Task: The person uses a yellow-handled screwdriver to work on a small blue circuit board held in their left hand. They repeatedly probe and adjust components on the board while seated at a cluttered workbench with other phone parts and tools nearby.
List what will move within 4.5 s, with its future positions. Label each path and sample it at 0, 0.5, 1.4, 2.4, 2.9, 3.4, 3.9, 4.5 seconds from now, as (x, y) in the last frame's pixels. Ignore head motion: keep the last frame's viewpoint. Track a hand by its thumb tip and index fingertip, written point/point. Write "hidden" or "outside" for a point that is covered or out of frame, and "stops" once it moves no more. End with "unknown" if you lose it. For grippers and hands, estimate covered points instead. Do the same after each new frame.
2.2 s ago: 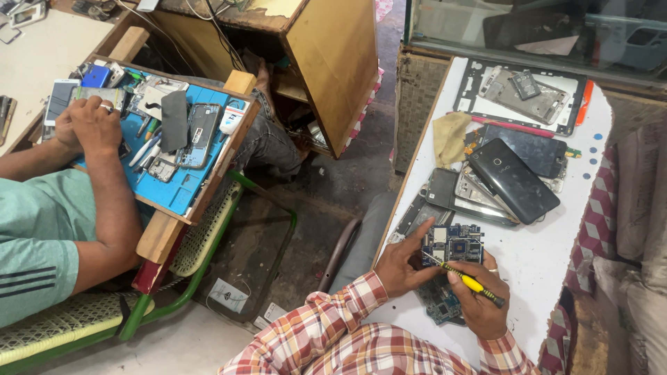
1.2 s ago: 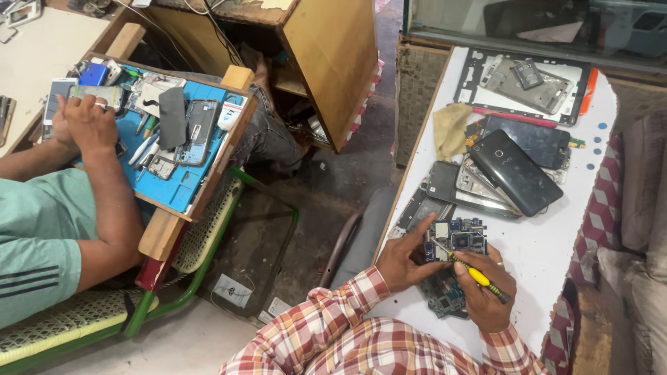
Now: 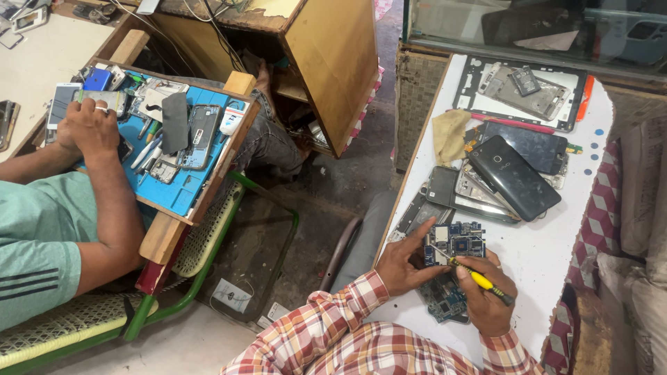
yellow-handled screwdriver: (474, 275) (501, 269) (504, 271) (514, 274) (511, 275) (513, 277) (509, 275) (504, 275)
left hand: (444, 270)/(433, 213) (444, 271)/(431, 215) (444, 276)/(427, 223) (446, 283)/(432, 222) (446, 285)/(433, 223) (446, 284)/(434, 223) (446, 282)/(434, 223) (446, 274)/(430, 219)
right hand: (460, 271)/(459, 260) (491, 264)/(487, 253) (496, 260)/(495, 251) (504, 263)/(505, 255) (500, 262)/(501, 257) (503, 265)/(506, 258) (496, 264)/(500, 258) (492, 265)/(496, 258)

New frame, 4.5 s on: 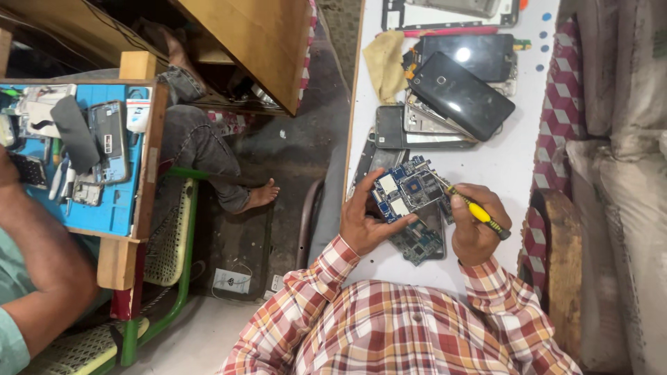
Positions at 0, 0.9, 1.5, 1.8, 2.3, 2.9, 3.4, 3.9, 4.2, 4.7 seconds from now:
yellow-handled screwdriver: (471, 205) (482, 201) (450, 214) (437, 221) (441, 222) (449, 220) (467, 207) (467, 207) (466, 206) (458, 210)
right hand: (458, 198)/(461, 189) (469, 194)/(469, 185) (434, 211)/(433, 199) (422, 219)/(419, 207) (423, 220)/(419, 211) (433, 216)/(431, 206) (453, 201)/(451, 191) (454, 200)/(451, 190) (454, 200)/(452, 191) (443, 203)/(441, 193)

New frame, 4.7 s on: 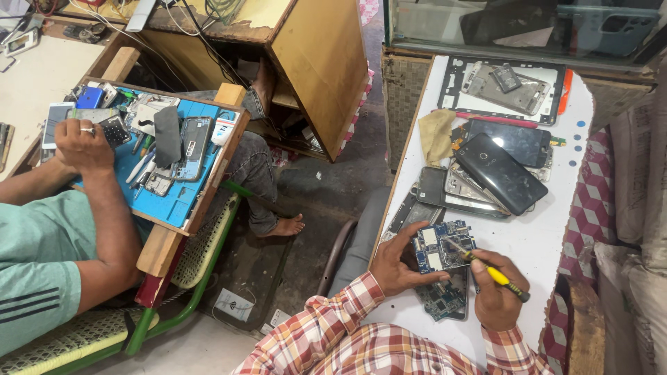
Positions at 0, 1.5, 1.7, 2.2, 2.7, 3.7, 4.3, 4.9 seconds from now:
yellow-handled screwdriver: (490, 271) (473, 277) (468, 274) (478, 275) (469, 271) (472, 279) (509, 272) (525, 269)
right hand: (477, 262)/(475, 253) (458, 273)/(455, 263) (455, 273)/(452, 262) (464, 271)/(460, 261) (455, 267)/(454, 255) (456, 273)/(455, 263) (500, 262)/(497, 253) (517, 258)/(514, 247)

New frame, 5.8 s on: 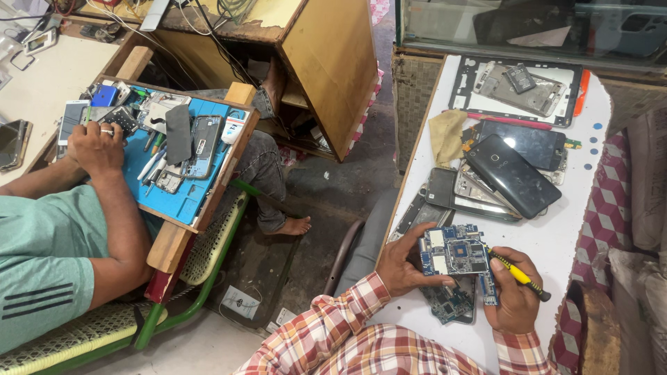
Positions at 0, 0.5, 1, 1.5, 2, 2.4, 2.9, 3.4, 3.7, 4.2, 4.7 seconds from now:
small blue circuit board: (453, 251) (452, 251) (439, 237) stops
yellow-handled screwdriver: (513, 270) (510, 273) (499, 276) (496, 277) (495, 279) (495, 278) stops
left hand: (448, 286)/(437, 222) (447, 285)/(435, 226) (441, 269)/(418, 213) (441, 267)/(417, 213) stops
right hand: (493, 269)/(490, 255) (488, 275)/(486, 259) (479, 284)/(485, 255) (468, 275)/(485, 254) (470, 276)/(484, 254) (468, 273)/(484, 253) (467, 275)/(483, 253) (473, 274)/(485, 253) stops

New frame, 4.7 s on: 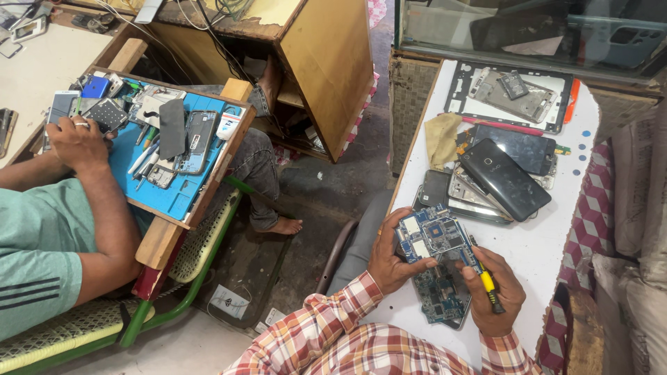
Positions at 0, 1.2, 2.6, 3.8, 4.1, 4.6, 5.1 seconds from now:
small blue circuit board: (431, 233) (432, 235) (433, 236) (442, 245) stops
yellow-handled screwdriver: (485, 274) (492, 272) (491, 271) (480, 284) (477, 283) (477, 282) (480, 287)
left hand: (435, 266)/(408, 211) (433, 272)/(410, 210) (436, 271)/(414, 212) (441, 282)/(425, 221) stops
right hand: (468, 271)/(474, 250) (477, 263)/(478, 249) (470, 263)/(473, 248) (462, 271)/(463, 258) (458, 273)/(457, 261) (459, 271)/(458, 259) (460, 276)/(457, 267)

